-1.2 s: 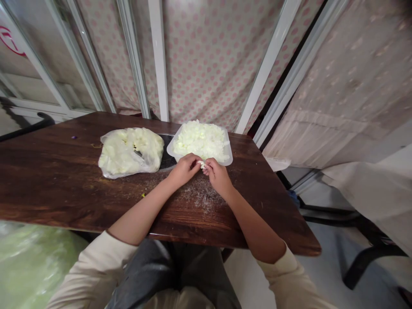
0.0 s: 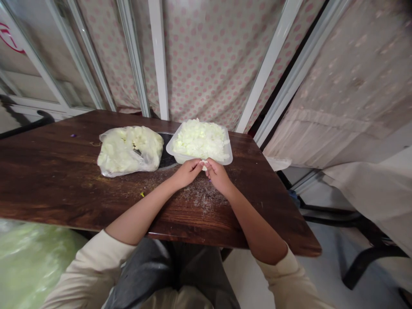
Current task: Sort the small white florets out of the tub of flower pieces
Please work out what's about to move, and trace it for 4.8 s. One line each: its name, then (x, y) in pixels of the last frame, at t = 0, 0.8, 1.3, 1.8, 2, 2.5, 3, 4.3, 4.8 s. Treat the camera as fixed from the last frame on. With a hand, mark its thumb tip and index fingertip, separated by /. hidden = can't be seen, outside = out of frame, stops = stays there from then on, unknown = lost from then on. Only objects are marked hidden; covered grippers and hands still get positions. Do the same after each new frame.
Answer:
right hand: (205, 163)/(206, 172) (205, 164)/(206, 171) (205, 162)/(206, 169) (205, 162)/(205, 170) (206, 161)/(208, 170) (206, 162)/(203, 170) (206, 161)/(204, 169) (207, 162)/(207, 169) (224, 154)/(220, 157)

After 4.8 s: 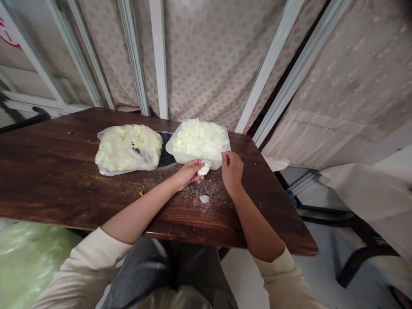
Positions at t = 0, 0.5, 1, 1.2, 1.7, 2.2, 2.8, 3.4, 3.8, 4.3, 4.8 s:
small stack of pale flower pieces: (204, 168) (204, 169) (204, 169) (201, 166) (197, 162) (199, 165) (202, 169) (199, 167) (204, 163) (208, 162) (207, 163)
small white floret: (204, 198) (204, 198) (204, 198) (204, 198) (204, 200) (222, 156) hidden hidden hidden hidden hidden
left hand: (208, 163)/(205, 168) (209, 163)/(205, 166) (207, 162)/(205, 166) (203, 158)/(201, 163) (196, 154)/(196, 157) (199, 157)/(199, 160) (203, 162)/(203, 163) (199, 160)/(199, 156) (199, 160)/(200, 156) (181, 149)/(181, 143) (185, 150)/(187, 150)
right hand: (223, 154)/(220, 156) (206, 162)/(207, 163) (221, 154)/(227, 147) (214, 160)/(213, 163) (203, 202)/(205, 202) (222, 155)/(219, 154) (206, 163)/(206, 166) (205, 165)/(204, 165) (207, 160)/(207, 165) stops

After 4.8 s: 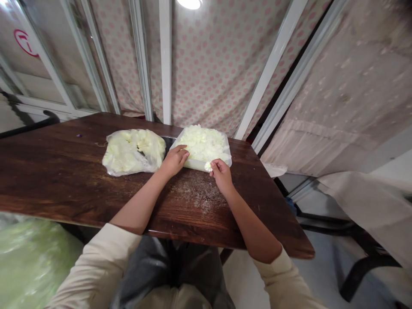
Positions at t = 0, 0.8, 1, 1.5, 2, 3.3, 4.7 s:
left hand: (188, 154)/(190, 154) (205, 167)/(206, 163) (203, 167)/(205, 162) (203, 168)/(207, 161) (209, 172)/(208, 173) (201, 165)/(203, 167) (202, 160)/(201, 168)

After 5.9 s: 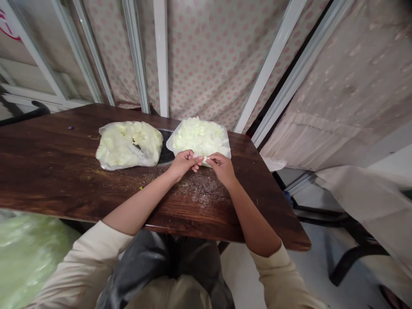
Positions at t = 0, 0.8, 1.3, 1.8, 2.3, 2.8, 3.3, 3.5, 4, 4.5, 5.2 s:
small stack of pale flower pieces: (205, 160) (207, 164) (206, 162) (209, 164) (210, 168) (206, 161) (204, 160) (208, 160) (208, 161) (204, 158) (206, 157)
left hand: (203, 157)/(194, 160) (207, 158)/(206, 164) (207, 163)/(205, 165) (210, 168)/(209, 165) (211, 171)/(210, 170) (207, 163)/(205, 162) stops
right hand: (206, 159)/(206, 161) (208, 159)/(212, 168) (223, 151)/(227, 162) (220, 152)/(223, 154) (216, 155)/(218, 160) (221, 153)/(222, 148) (207, 159)/(207, 160) (210, 157)/(209, 157) (224, 151)/(224, 144) (208, 158)/(205, 159) (218, 153)/(221, 158)

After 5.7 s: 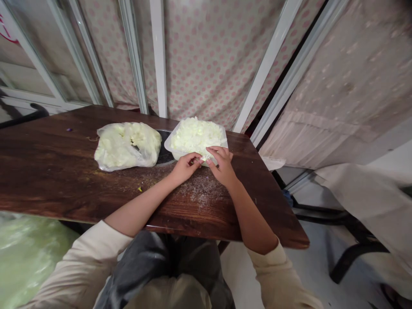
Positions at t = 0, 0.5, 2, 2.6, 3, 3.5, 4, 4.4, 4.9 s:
right hand: (207, 161)/(204, 152) (205, 160)/(208, 165) (224, 150)/(223, 150) (205, 159)/(203, 161) (204, 159)/(205, 161) (203, 161)/(204, 165) (203, 162)/(210, 167) (219, 152)/(219, 145) (203, 161)/(204, 165)

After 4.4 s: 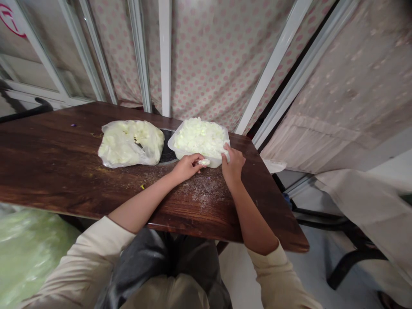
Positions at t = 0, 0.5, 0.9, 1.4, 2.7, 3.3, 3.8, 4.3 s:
small stack of pale flower pieces: (204, 161) (204, 162) (204, 160) (202, 161) (200, 159) (190, 153) (176, 144) (174, 142)
small white floret: hidden hidden hidden hidden (206, 167) (224, 154) (234, 151) (238, 149)
left hand: (205, 165)/(205, 163) (204, 166)/(204, 162) (206, 165)/(205, 163) (202, 163)/(205, 159) (202, 155)/(200, 162) (193, 147)/(185, 159) (177, 143)/(177, 146) (178, 144)/(174, 138)
right hand: (223, 153)/(223, 145) (207, 161)/(208, 165) (225, 154)/(227, 148) (207, 161)/(205, 161) (206, 160)/(207, 162) (218, 153)/(223, 154) (234, 148)/(236, 147) (236, 149)/(239, 149)

